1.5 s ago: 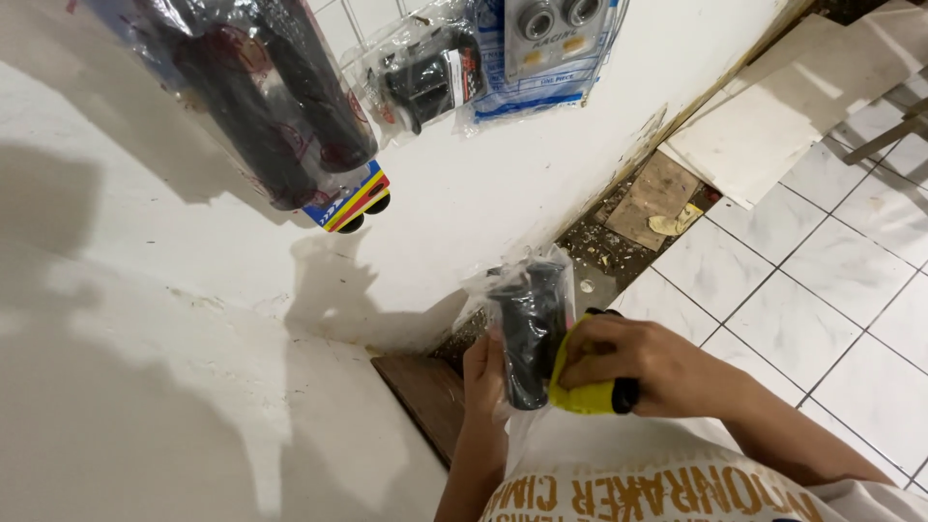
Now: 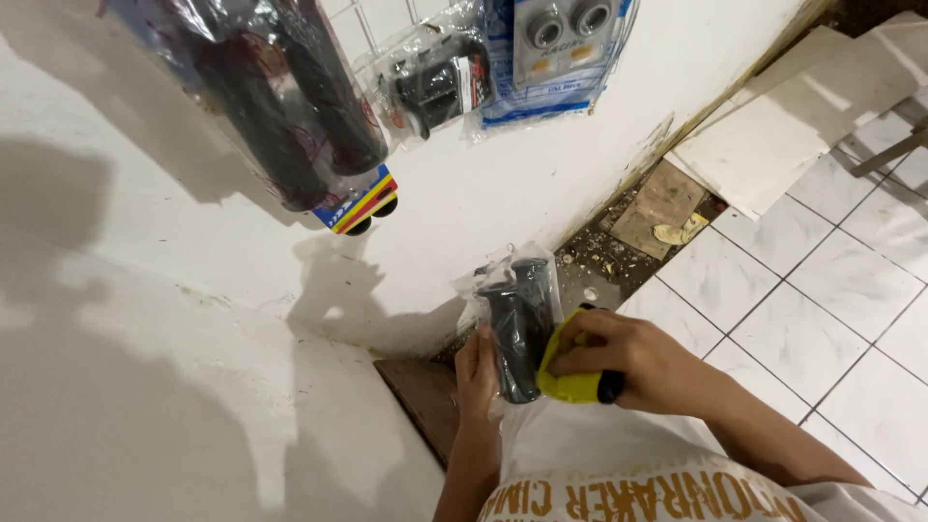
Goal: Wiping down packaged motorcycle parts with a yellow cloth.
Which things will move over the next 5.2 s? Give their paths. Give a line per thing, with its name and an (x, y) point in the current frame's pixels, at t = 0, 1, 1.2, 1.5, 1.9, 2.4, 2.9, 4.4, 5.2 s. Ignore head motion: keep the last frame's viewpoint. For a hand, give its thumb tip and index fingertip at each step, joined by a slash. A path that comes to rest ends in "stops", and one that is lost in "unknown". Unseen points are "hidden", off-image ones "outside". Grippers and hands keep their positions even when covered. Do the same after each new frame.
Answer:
yellow cloth with black trim: (571, 368) (563, 373) (568, 338) (558, 354) (565, 307) (569, 316) (570, 318) (574, 324) (571, 366)
left hand: (484, 332)/(503, 340) (476, 336)/(497, 348) (486, 337)/(508, 341) (475, 332)/(502, 338) (489, 336)/(508, 344) (496, 338)/(511, 357) (506, 335)/(521, 350) (508, 343)/(520, 357) (488, 332)/(509, 343)
right hand: (594, 392)/(553, 373) (581, 395)/(544, 381) (586, 356)/(552, 331) (566, 362)/(535, 352) (574, 332)/(550, 296) (576, 342)/(556, 298) (587, 344)/(561, 300) (581, 353)/(562, 307) (578, 390)/(553, 370)

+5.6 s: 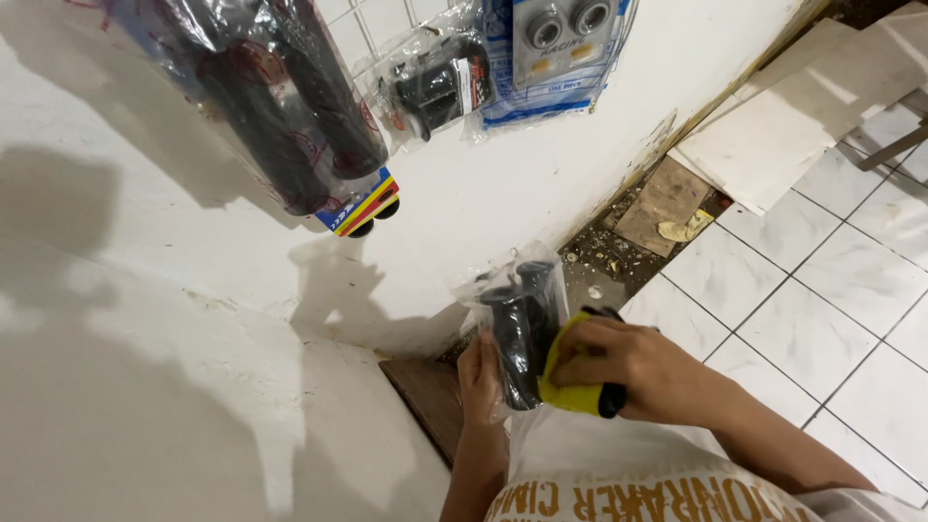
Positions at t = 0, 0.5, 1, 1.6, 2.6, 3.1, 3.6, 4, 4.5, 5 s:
black handlebar grips in clear plastic bag: (522, 331) (510, 324) (501, 327) (505, 326) (505, 331) (525, 340) (533, 334) (538, 340) stops
yellow cloth with black trim: (573, 377) (570, 363) (567, 355) (573, 364) (571, 347) (585, 317) (577, 320) (587, 309) (586, 309) (593, 314)
left hand: (486, 335)/(506, 347) (473, 332)/(499, 325) (485, 335)/(508, 329) (468, 334)/(493, 326) (491, 349)/(510, 345) (486, 345)/(507, 338) (501, 337)/(510, 356) (505, 338)/(513, 361) (503, 336)/(521, 351) (509, 337)/(521, 359)
right hand: (579, 398)/(555, 380) (592, 387)/(553, 365) (589, 377)/(550, 351) (591, 382)/(554, 361) (578, 372)/(551, 340) (581, 345)/(571, 306) (580, 338)/(563, 309) (585, 320)/(577, 293) (584, 324)/(574, 297) (601, 334)/(582, 301)

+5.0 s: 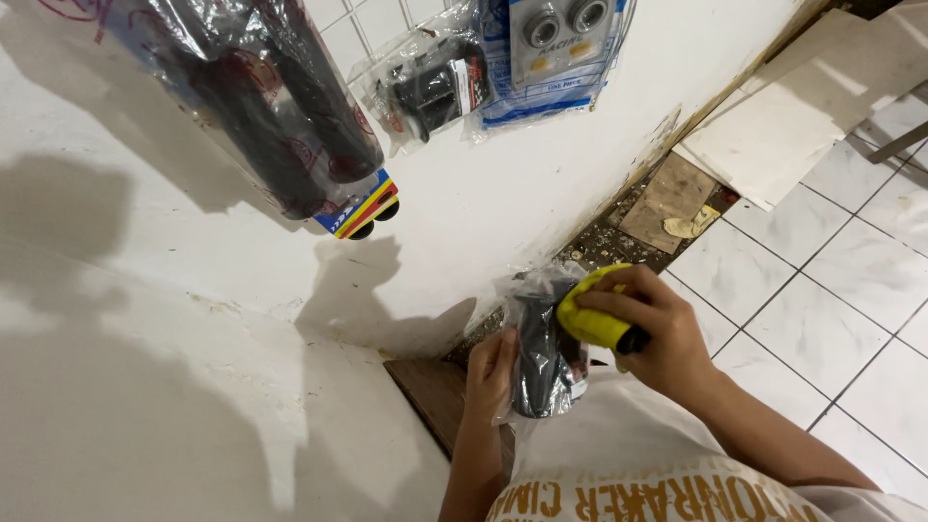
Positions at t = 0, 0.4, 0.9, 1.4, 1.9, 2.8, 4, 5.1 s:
black handlebar grips in clear plastic bag: (544, 342) (530, 333) stops
yellow cloth with black trim: (593, 312) (578, 344) (569, 355) (571, 358) (572, 328) (579, 328) (579, 329) (562, 325)
left hand: (510, 335)/(522, 357) (495, 332)/(510, 353) (483, 327)/(506, 338) (491, 334)/(500, 358) (491, 336)/(510, 346) (494, 333)/(515, 342) (492, 331)/(509, 350) (493, 333)/(508, 344)
right hand: (601, 332)/(582, 299) (571, 361)/(557, 340) (581, 374)/(548, 350) (586, 369)/(551, 356) (589, 349)/(557, 315) (593, 349)/(563, 315) (596, 349)/(563, 316) (563, 340)/(544, 317)

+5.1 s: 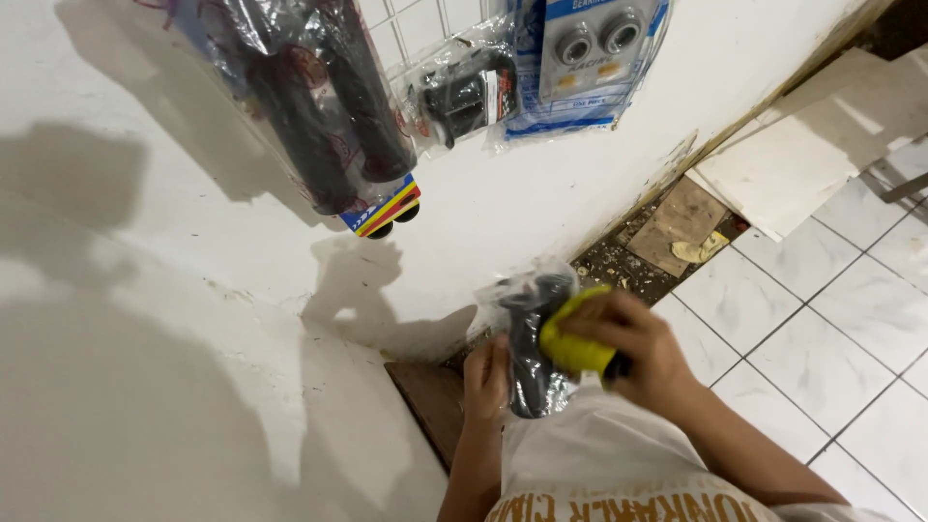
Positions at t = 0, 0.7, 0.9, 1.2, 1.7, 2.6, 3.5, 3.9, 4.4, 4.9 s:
black handlebar grips in clear plastic bag: (534, 341) (531, 333) (526, 328) (543, 337) (540, 338) (554, 344) (548, 336) (548, 341) (548, 342) (548, 334)
yellow cloth with black trim: (577, 338) (587, 339) (586, 341) (604, 320) (610, 323) (590, 341) (576, 332) (580, 326) (572, 337) (574, 354)
left hand: (502, 340)/(515, 352) (490, 342)/(515, 348) (484, 336)/(509, 328) (494, 342)/(524, 341) (493, 340)/(522, 338) (518, 343)/(537, 358) (516, 341)/(533, 352) (513, 338)/(528, 356) (512, 347)/(526, 366) (511, 342)/(531, 356)
right hand: (577, 353)/(560, 328) (569, 362)/(563, 339) (578, 369)/(565, 339) (595, 343)/(592, 309) (591, 344)/(589, 311) (584, 362)/(576, 323) (588, 351)/(571, 312) (596, 349)/(569, 310) (589, 357)/(561, 318) (580, 383)/(560, 345)

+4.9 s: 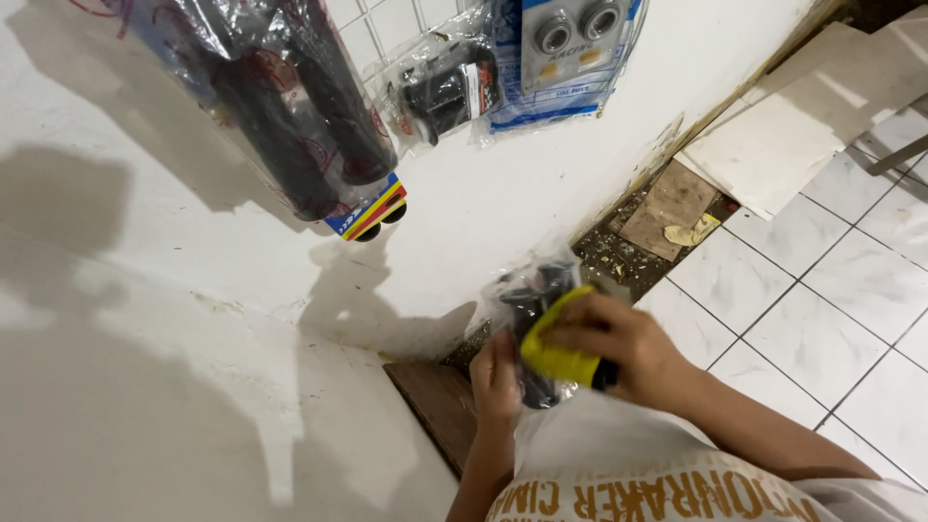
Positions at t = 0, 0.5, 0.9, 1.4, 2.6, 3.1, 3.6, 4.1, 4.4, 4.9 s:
black handlebar grips in clear plastic bag: (538, 328) (536, 323) (543, 320) (536, 321) (541, 337) (528, 338) (529, 336) (530, 292) (521, 321) (525, 321)
yellow cloth with black trim: (561, 347) (569, 377) (575, 370) (592, 362) (620, 309) (618, 309) (625, 371) (570, 362) (564, 414) (661, 321)
left hand: (502, 338)/(522, 351) (498, 333)/(517, 330) (506, 330)/(526, 344) (493, 325)/(521, 323) (488, 339)/(511, 341) (485, 339)/(509, 334) (482, 333)/(506, 323) (498, 347)/(514, 308) (518, 345)/(511, 323) (528, 333)/(517, 324)
right hand: (568, 375)/(546, 338) (582, 400)/(550, 375) (582, 384)/(555, 365) (603, 383)/(574, 363) (622, 323)/(609, 283) (623, 319)/(602, 286) (610, 350)/(578, 322) (583, 381)/(554, 341) (588, 427)/(536, 400) (674, 308)/(654, 278)

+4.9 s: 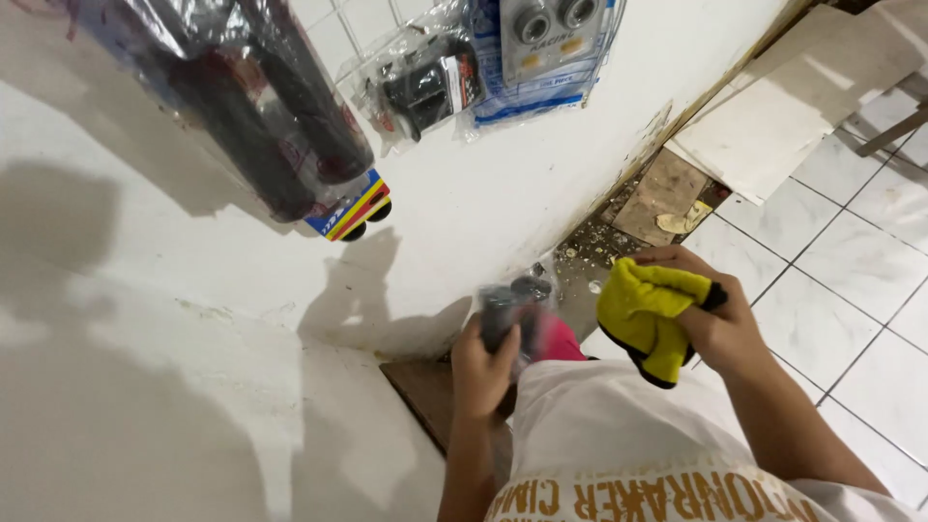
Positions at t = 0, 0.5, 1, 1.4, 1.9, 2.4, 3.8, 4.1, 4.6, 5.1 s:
black handlebar grips in clear plastic bag: (513, 316) (528, 328) (523, 318) (528, 327) (527, 324) (523, 321) (527, 320) (540, 327) (519, 317) (505, 314)
yellow cloth with black trim: (647, 313) (636, 305) (574, 328) (570, 304) (568, 311) (559, 314) (573, 330) (602, 308) (581, 329) (576, 352)
left hand: (516, 328)/(506, 319) (508, 333)/(505, 322) (517, 334)/(518, 311) (510, 351)/(512, 319) (521, 355)/(513, 328) (513, 354)/(507, 323) (520, 355)/(515, 321) (525, 359)/(517, 319) (508, 352)/(506, 323) (496, 348)/(494, 316)
right hand: (658, 300)/(639, 271) (652, 310)/(624, 268) (566, 360)/(540, 333) (546, 338)/(550, 294) (553, 331)/(560, 295) (539, 339)/(542, 307) (554, 356)/(549, 324) (588, 325)/(591, 285) (565, 359)/(555, 331) (574, 387)/(550, 368)

